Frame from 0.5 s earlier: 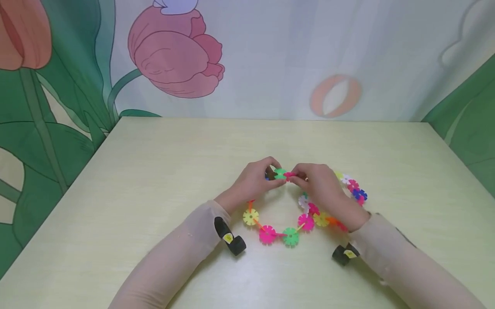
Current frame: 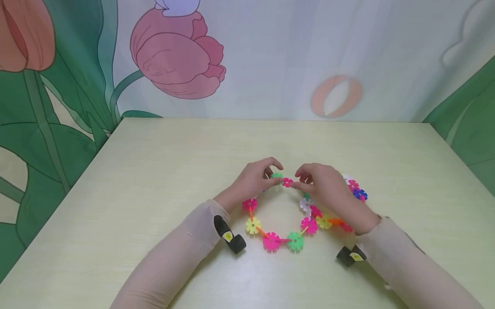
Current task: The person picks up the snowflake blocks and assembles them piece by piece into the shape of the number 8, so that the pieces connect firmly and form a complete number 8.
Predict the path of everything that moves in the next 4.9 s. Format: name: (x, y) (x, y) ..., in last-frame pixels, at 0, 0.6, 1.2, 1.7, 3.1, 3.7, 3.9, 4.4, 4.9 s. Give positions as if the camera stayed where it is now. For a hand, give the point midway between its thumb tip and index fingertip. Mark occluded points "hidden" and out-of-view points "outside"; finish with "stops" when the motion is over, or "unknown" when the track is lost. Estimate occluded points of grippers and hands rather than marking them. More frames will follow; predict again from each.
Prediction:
colorful snowflake block chain: (306, 207) (305, 205) (304, 201) (297, 201) (293, 206) (294, 206) (296, 205) stops
left hand: (280, 174) (282, 182) (283, 188) (283, 197) (280, 200) (274, 185) (272, 184) (269, 179) (265, 184)
right hand: (291, 182) (295, 198) (296, 193) (292, 194) (286, 204) (287, 203) (290, 203) (293, 203) (286, 196)

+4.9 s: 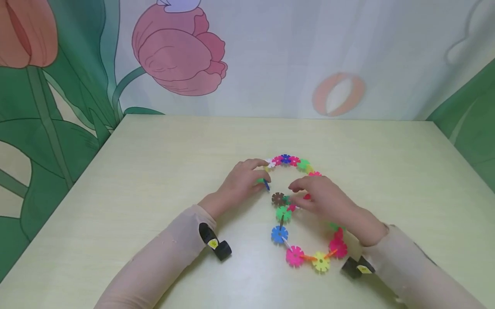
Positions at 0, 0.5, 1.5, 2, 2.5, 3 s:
right hand: (287, 193) (276, 198) (273, 197) (272, 198) (286, 194) (299, 201)

